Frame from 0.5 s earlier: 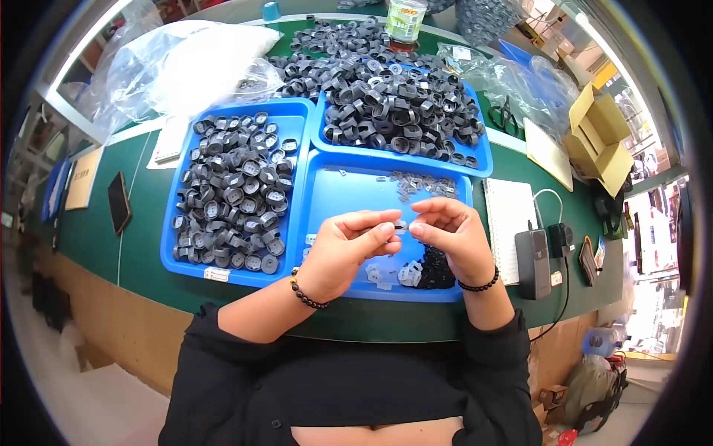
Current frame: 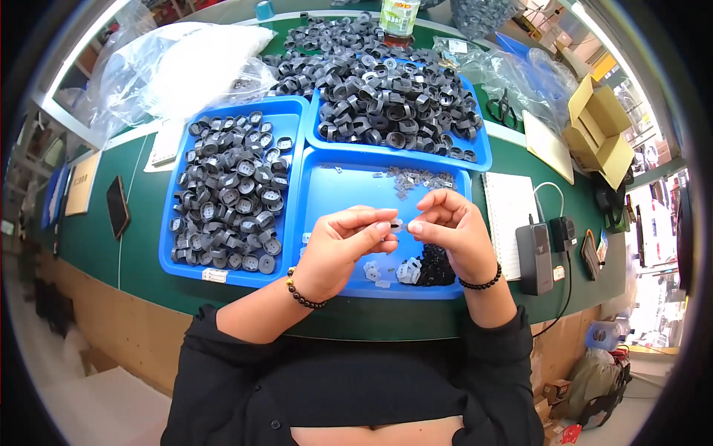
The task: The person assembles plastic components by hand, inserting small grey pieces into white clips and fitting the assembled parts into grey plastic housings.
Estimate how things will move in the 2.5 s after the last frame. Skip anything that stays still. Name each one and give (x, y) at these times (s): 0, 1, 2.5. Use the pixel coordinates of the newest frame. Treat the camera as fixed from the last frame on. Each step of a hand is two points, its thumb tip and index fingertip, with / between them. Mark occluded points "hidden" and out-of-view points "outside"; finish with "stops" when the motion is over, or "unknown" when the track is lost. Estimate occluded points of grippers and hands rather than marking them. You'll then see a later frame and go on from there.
right hand: (416, 228)/(419, 209) (404, 236)/(413, 220) (410, 215)/(394, 199)

